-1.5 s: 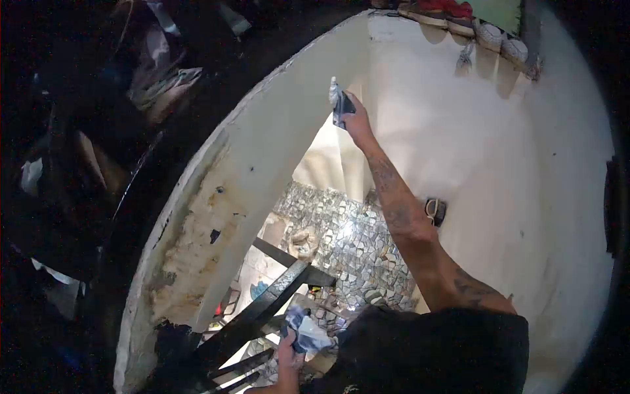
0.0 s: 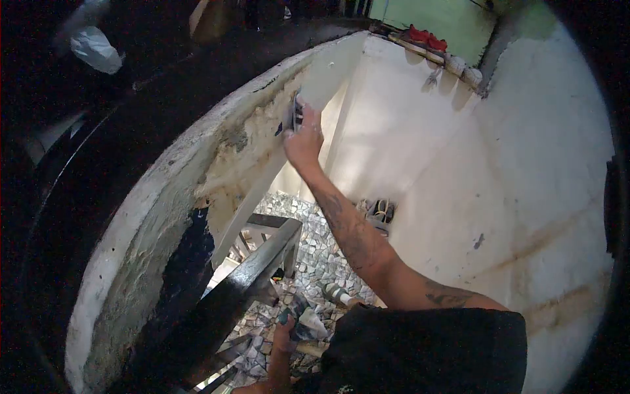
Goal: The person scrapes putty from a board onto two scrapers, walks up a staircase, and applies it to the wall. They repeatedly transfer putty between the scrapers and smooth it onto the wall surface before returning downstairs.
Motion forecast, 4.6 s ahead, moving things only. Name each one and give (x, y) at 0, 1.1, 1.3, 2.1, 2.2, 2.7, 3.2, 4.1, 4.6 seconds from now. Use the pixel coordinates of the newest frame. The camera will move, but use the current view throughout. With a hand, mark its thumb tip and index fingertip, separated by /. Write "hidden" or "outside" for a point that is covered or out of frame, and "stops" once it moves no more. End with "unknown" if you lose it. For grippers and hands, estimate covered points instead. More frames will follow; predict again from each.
dark metal putty scraper: (294, 115) (332, 85) (322, 97) (349, 220) (348, 228) (344, 246) (369, 142) (331, 78) (307, 102)
shiny blue putty scraper: (303, 323) (295, 321) (294, 323) (287, 269) (290, 261) (308, 252) (311, 286) (293, 315) (293, 319)
left hand: (293, 316)/(295, 318) (284, 319)/(286, 317) (284, 317)/(286, 315) (277, 279)/(275, 273) (288, 271)/(277, 266) (292, 252)/(303, 249) (296, 288)/(295, 280) (279, 318)/(282, 317) (279, 323)/(282, 317)
right hand: (293, 132)/(300, 102) (329, 98)/(332, 80) (322, 110)/(326, 88) (354, 239)/(348, 211) (358, 248)/(347, 217) (353, 272)/(339, 252) (366, 142)/(367, 132) (331, 88)/(331, 72) (305, 119)/(309, 89)

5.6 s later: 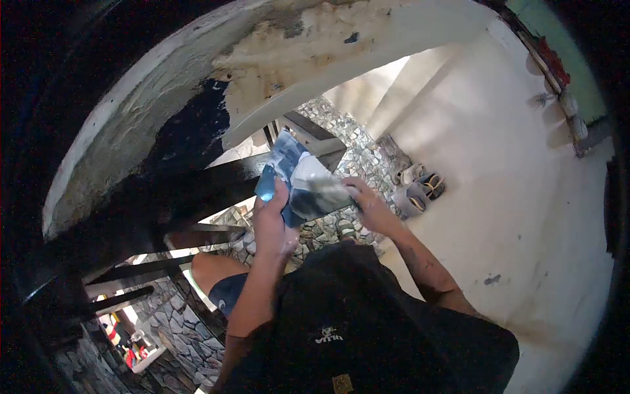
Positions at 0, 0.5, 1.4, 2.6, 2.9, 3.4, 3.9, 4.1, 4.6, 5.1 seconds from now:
dark metal putty scraper: (350, 192) (356, 198) (424, 55) (431, 83) (450, 55) (421, 46) (340, 73) (297, 108) (395, 177) (378, 187)
shiny blue putty scraper: (299, 182) (322, 176) (311, 226) (309, 234) (312, 236) (308, 237) (311, 233) (307, 231) (331, 171) (350, 177)
left hand: (281, 179)/(286, 169) (316, 174)/(311, 176) (301, 224)/(299, 222) (300, 226)/(295, 227) (303, 233)/(303, 235) (299, 230)/(300, 235) (299, 229)/(297, 229) (300, 227)/(302, 226) (319, 167)/(319, 163) (342, 171)/(341, 159)
right hand: (358, 206)/(341, 190) (372, 220)/(350, 194) (420, 63)/(429, 42) (427, 87)/(445, 71) (447, 57)/(454, 44) (414, 53)/(427, 41) (334, 88)/(348, 58) (298, 121)/(305, 87) (397, 193)/(402, 163) (382, 195)/(375, 179)

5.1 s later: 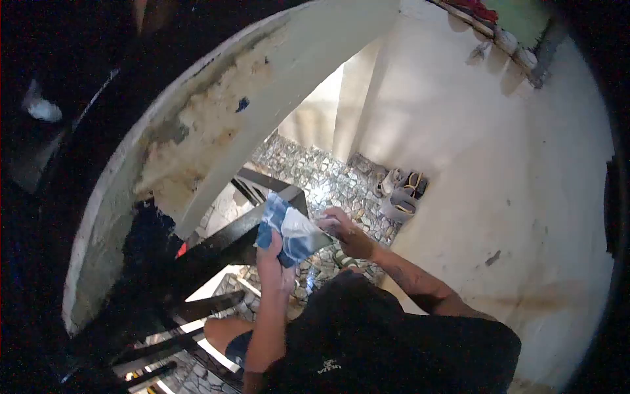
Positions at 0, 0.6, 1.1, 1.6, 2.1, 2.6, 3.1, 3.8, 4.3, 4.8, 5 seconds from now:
dark metal putty scraper: (328, 226) (346, 51) (261, 105) (357, 68) (313, 80) (226, 195) (295, 256) (371, 82) (338, 61) (244, 154) (223, 205)
shiny blue putty scraper: (289, 231) (262, 295) (257, 305) (249, 311) (247, 308) (243, 298) (244, 262) (261, 294) (256, 311) (245, 305) (239, 303)
left hand: (277, 230)/(278, 217) (251, 298)/(251, 283) (244, 307)/(246, 295) (239, 317)/(241, 306) (235, 315)/(239, 307) (230, 303)/(229, 292) (234, 265)/(235, 255) (248, 298)/(247, 282) (243, 315)/(245, 304) (232, 309)/(236, 296) (229, 309)/(227, 294)
right hand: (337, 231)/(320, 221) (345, 59)/(349, 47) (265, 122)/(268, 89) (358, 73)/(363, 58) (310, 94)/(319, 73) (232, 211)/(228, 177) (294, 266)/(287, 248) (367, 85)/(374, 70) (333, 71)/(342, 57) (247, 172)/(248, 139) (230, 224)/(219, 192)

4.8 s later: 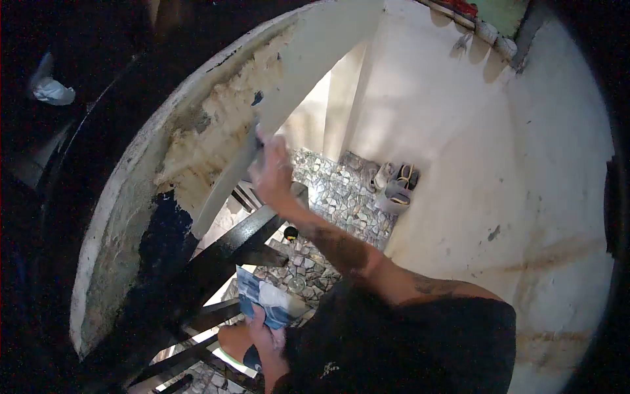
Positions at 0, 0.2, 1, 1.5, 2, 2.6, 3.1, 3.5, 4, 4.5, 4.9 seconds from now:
dark metal putty scraper: (258, 146) (243, 194) (340, 181) (358, 53) (336, 67) (271, 133) (223, 213) (280, 190) (337, 220) (328, 209) (320, 197)
shiny blue putty scraper: (267, 299) (260, 299) (261, 290) (268, 314) (273, 317) (256, 339) (246, 348) (252, 327) (272, 293) (285, 241) (302, 244)
left hand: (254, 305)/(255, 292) (251, 305)/(246, 291) (256, 305)/(247, 294) (263, 297)/(261, 278) (259, 338)/(273, 304) (243, 347)/(248, 336) (241, 361)/(237, 346) (242, 337)/(231, 324) (263, 299)/(255, 289) (280, 248)/(273, 249) (297, 257)/(284, 255)
right hand: (261, 163)/(263, 130) (251, 213)/(240, 181) (340, 190)/(338, 170) (356, 56)/(360, 45) (330, 79)/(337, 59) (271, 158)/(274, 122) (226, 228)/(223, 189) (285, 212)/(279, 177) (343, 241)/(340, 220) (337, 221)/(326, 207) (341, 192)/(314, 196)

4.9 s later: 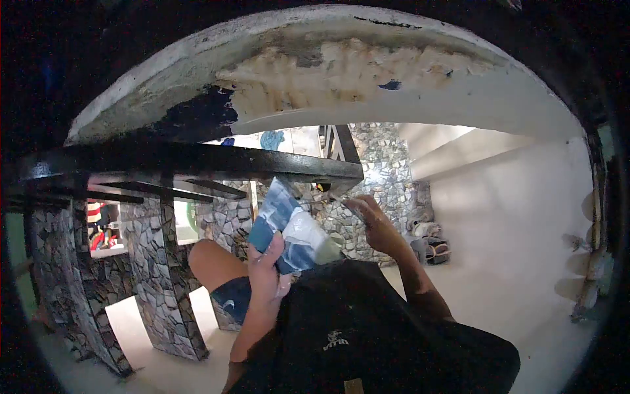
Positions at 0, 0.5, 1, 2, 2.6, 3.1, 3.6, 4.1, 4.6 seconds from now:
dark metal putty scraper: (352, 209) (364, 216) (406, 218) (336, 213) (334, 217) (330, 220) (296, 243) (325, 243) (356, 209)
shiny blue putty scraper: (291, 230) (323, 240) (343, 225) (265, 230) (273, 230) (276, 221) (274, 226) (263, 235) (227, 255)
left hand: (276, 236)/(273, 220) (313, 243)/(311, 231) (334, 227)/(330, 215) (255, 234)/(253, 224) (263, 227)/(264, 219) (258, 221)/(262, 215) (262, 221)/(269, 218) (250, 224)/(258, 226) (209, 252)/(218, 243)
right hand: (371, 224)/(349, 204) (379, 230)/(362, 210) (416, 234)/(404, 213) (354, 224)/(330, 211) (349, 230)/(331, 213) (349, 230)/(318, 215) (333, 243)/(296, 237) (343, 235)/(316, 236) (363, 228)/(367, 188)

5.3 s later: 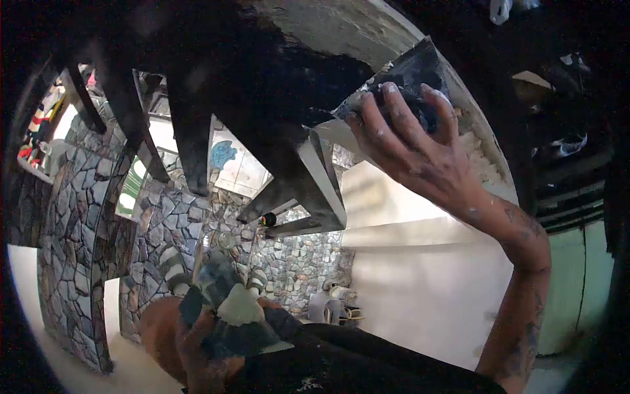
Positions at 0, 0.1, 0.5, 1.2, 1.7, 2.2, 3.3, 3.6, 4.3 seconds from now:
dark metal putty scraper: (404, 89) (400, 82) (412, 96) (471, 161) (425, 269) (383, 300) (377, 81) (411, 110) (487, 202)
shiny blue putty scraper: (232, 308) (233, 311) (229, 288) (202, 295) (324, 282) (347, 286) (205, 198) (187, 191) (245, 240)
left hand: (203, 304)/(205, 295) (203, 306)/(205, 298) (202, 296)/(203, 291) (187, 306)/(174, 294) (318, 290)/(305, 270) (346, 288)/(340, 270) (162, 207)/(184, 172) (152, 198)/(170, 170) (219, 246)/(228, 222)
right hand: (390, 136)/(364, 112) (391, 129)/(362, 103) (403, 137)/(381, 113) (454, 189)/(455, 174) (419, 293)/(434, 257) (377, 306)/(390, 305) (369, 120)/(354, 105) (405, 141)/(393, 123) (470, 223)/(467, 209)

